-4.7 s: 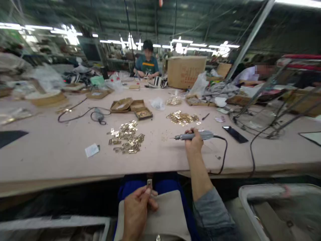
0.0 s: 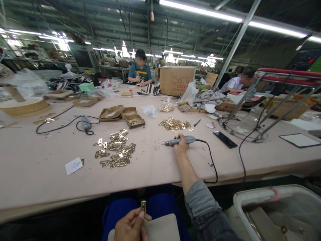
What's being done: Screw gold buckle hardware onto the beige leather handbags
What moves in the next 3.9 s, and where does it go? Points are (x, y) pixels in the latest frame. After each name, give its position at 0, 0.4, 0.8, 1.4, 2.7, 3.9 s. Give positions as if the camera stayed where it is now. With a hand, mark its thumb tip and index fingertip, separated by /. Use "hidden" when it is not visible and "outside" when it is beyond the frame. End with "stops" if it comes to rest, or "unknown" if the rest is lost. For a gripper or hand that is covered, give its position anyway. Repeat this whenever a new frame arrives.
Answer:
gray electric screwdriver: (181, 141) (182, 141) (186, 155) (171, 192) (171, 193) (151, 210)
beige leather handbag: hidden (155, 232) outside outside outside outside
gold buckle plate: hidden (143, 207) (144, 207) (142, 212) (141, 212) (141, 218)
right hand: (184, 132)/(183, 136) (184, 134)/(185, 137) (186, 147)/(188, 149) (167, 181)/(171, 179) (166, 183)/(170, 181) (128, 222)/(133, 217)

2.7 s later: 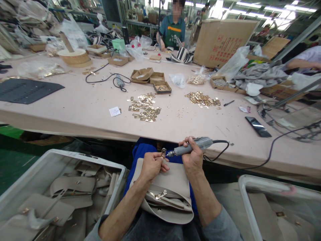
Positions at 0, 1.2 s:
gray electric screwdriver: (192, 147) (180, 147)
right hand: (190, 139)/(192, 139) (162, 148)/(165, 147)

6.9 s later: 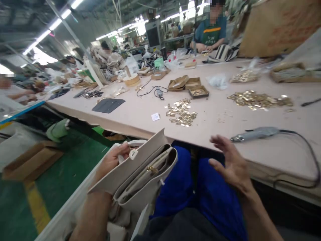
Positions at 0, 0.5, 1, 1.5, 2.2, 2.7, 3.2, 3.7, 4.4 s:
beige leather handbag: hidden (205, 189) (209, 189) (206, 190) (207, 188) (205, 186) (204, 191) (203, 186) (201, 184)

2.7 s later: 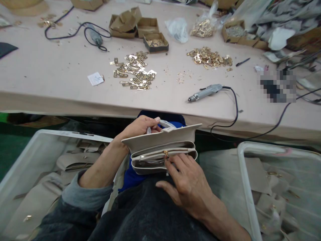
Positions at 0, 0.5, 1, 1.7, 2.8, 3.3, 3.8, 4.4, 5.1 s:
beige leather handbag: (163, 151) (162, 155) (161, 151) (159, 150) (154, 149) (158, 146) (160, 146) (160, 148) (159, 153)
right hand: (159, 181)/(163, 159) (156, 191)/(165, 178) (162, 166)/(164, 159) (167, 157)/(167, 160) (186, 157)/(182, 156) (193, 152)/(190, 153) (189, 143)/(193, 147) (179, 147)/(178, 151) (195, 148)/(196, 149)

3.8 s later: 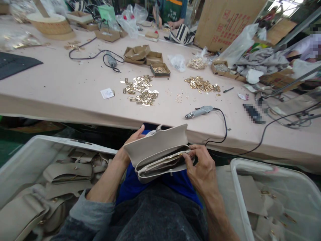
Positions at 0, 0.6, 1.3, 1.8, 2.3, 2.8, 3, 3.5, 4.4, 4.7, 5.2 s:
beige leather handbag: (160, 155) (161, 157) (160, 162) (162, 162) (160, 161) (161, 161) (161, 161) (162, 160) (163, 161) (163, 153) (156, 148)
right hand: (186, 153)/(189, 158) (178, 157)/(177, 161) (191, 158)/(192, 158) (157, 179)/(167, 170) (160, 176)/(163, 168) (156, 181)/(163, 164) (156, 181)/(163, 167) (155, 181)/(161, 168) (179, 187)/(179, 179) (181, 178)/(179, 167) (169, 149)/(176, 141)

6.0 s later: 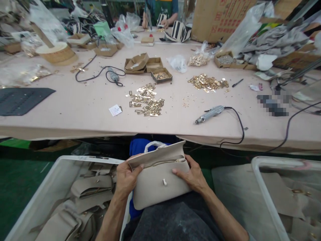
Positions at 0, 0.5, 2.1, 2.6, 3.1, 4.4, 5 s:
beige leather handbag: (160, 177) (175, 181) hidden hidden hidden (179, 167) (177, 169)
gold buckle plate: hidden hidden (210, 85) (204, 88) (202, 104) (184, 153) (180, 155)
left hand: (145, 164)/(143, 159) (153, 166)/(155, 160) unknown
right hand: (174, 171)/(179, 157) (189, 157)/(184, 153) (212, 87)/(211, 88) (207, 91)/(204, 91) (205, 103)/(203, 103) (186, 153)/(185, 151) (182, 153)/(180, 152)

